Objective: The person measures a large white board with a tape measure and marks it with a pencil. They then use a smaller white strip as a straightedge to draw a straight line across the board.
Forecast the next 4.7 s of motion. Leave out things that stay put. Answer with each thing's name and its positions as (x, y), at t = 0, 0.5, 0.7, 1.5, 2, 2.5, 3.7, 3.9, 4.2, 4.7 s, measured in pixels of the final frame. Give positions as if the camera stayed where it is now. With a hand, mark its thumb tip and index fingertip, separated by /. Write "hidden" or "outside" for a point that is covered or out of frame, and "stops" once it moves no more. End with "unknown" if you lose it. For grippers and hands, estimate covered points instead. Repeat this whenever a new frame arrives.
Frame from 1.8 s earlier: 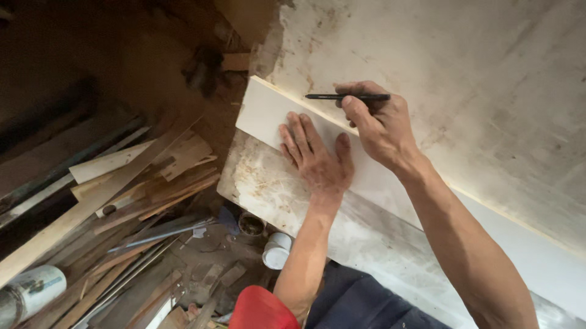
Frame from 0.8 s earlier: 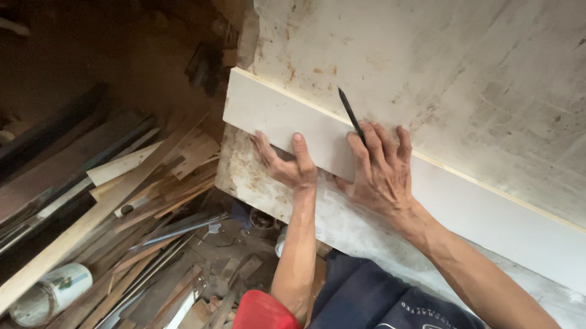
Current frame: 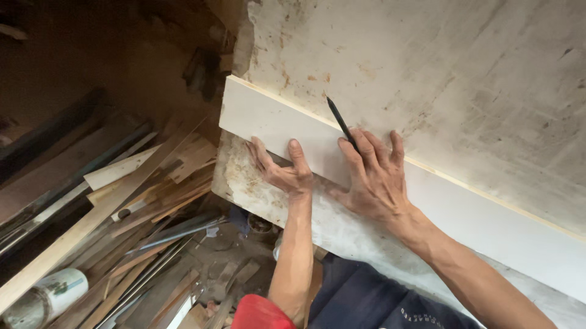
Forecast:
black pen: (342, 123) (360, 118) (342, 119) (345, 123) (322, 97) (249, 73) (416, 140) (391, 136) (485, 174) outside
long narrow white strip: (394, 183) (421, 194) (436, 204) (481, 226) (381, 180) (368, 172) (420, 190) (420, 193) (452, 208) (556, 257)
left hand: (295, 142)/(255, 137) (294, 144)/(254, 136) (287, 137)/(254, 136) (283, 137)/(254, 135) (294, 141)/(252, 134) (295, 138)/(255, 133) (292, 138)/(250, 131) (299, 139)/(254, 133) (386, 172)/(336, 149) (549, 246)/(527, 206)
right hand: (324, 186)/(344, 139) (343, 184)/(360, 141) (332, 182)/(351, 143) (339, 175)/(353, 140) (314, 111)/(309, 92) (249, 79)/(245, 68) (414, 149)/(409, 142) (389, 141)/(385, 135) (483, 183)/(478, 176) outside

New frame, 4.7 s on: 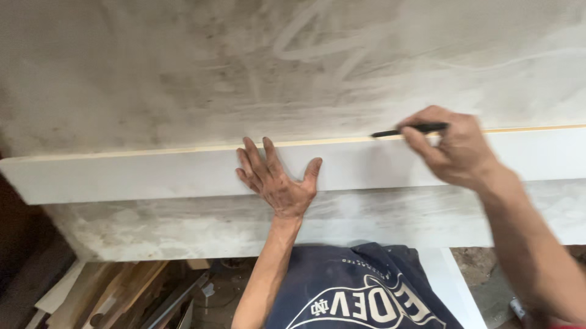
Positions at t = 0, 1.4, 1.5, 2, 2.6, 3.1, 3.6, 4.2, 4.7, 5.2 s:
black pen: (410, 130) (294, 167) (250, 180) (221, 171) (214, 171) outside (55, 140) (417, 133) outside outside
long narrow white strip: (320, 166) (270, 169) (248, 170) (211, 172) (206, 173) (194, 175) (211, 172) (351, 163) (566, 144) outside
left hand: (319, 160)/(264, 140) (238, 155)/(182, 157) (191, 159)/(140, 168) (156, 165)/(117, 181) (159, 163)/(119, 179) (169, 156)/(120, 171) (169, 156)/(122, 171) (335, 146)/(274, 119) (582, 135)/(584, 89) outside/(585, 88)
right hand: (400, 132)/(397, 130) (290, 173)/(299, 160) (252, 194)/(259, 172) (208, 192)/(205, 171) (197, 195)/(197, 171) outside (59, 147)/(65, 144) (414, 139)/(413, 130) outside outside

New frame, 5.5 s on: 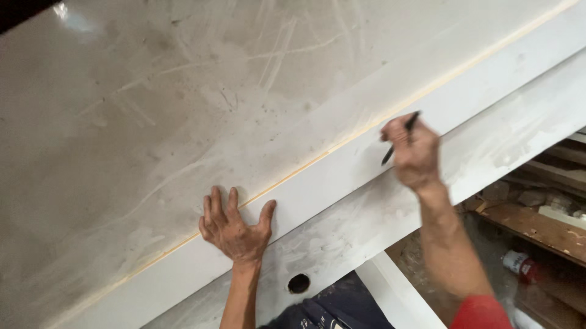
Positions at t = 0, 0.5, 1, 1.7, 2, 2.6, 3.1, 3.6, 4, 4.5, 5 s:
black pen: (401, 137) (372, 213) (364, 257) outside outside (321, 306) (362, 266) (358, 258) (338, 247) (319, 251) (336, 310)
long narrow white strip: (307, 190) (348, 184) (335, 248) (229, 284) (240, 270) (343, 210) (398, 199) (387, 203) (388, 210) (390, 215) (337, 246)
left hand: (276, 205)/(236, 189) (279, 259)/(277, 220) outside/(233, 327) outside outside (175, 323)/(170, 318) (206, 287)/(207, 277) (221, 297)/(214, 269) (234, 311)/(224, 273) (268, 296)/(249, 281) (258, 321)/(251, 310)
right hand: (396, 122)/(384, 134) (364, 202)/(356, 209) (356, 240)/(357, 249) outside outside (299, 299)/(316, 310) (342, 261)/(355, 277) (338, 261)/(346, 269) (323, 256)/(332, 261) (315, 265)/(322, 259) (328, 317)/(330, 310)

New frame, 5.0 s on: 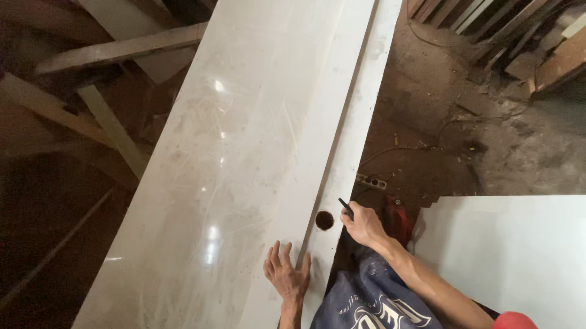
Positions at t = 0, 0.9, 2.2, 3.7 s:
black pen: (347, 208) (376, 170) (345, 94) (469, 229)
long narrow white strip: (307, 169) (320, 135) (302, 95) (345, 53)
left hand: (307, 255)/(289, 244) (349, 200)/(340, 193) (319, 131)/(297, 111) (415, 143)/(414, 138)
right hand: (342, 215)/(346, 214) (371, 175)/(374, 173) (338, 102)/(342, 105) (463, 226)/(460, 234)

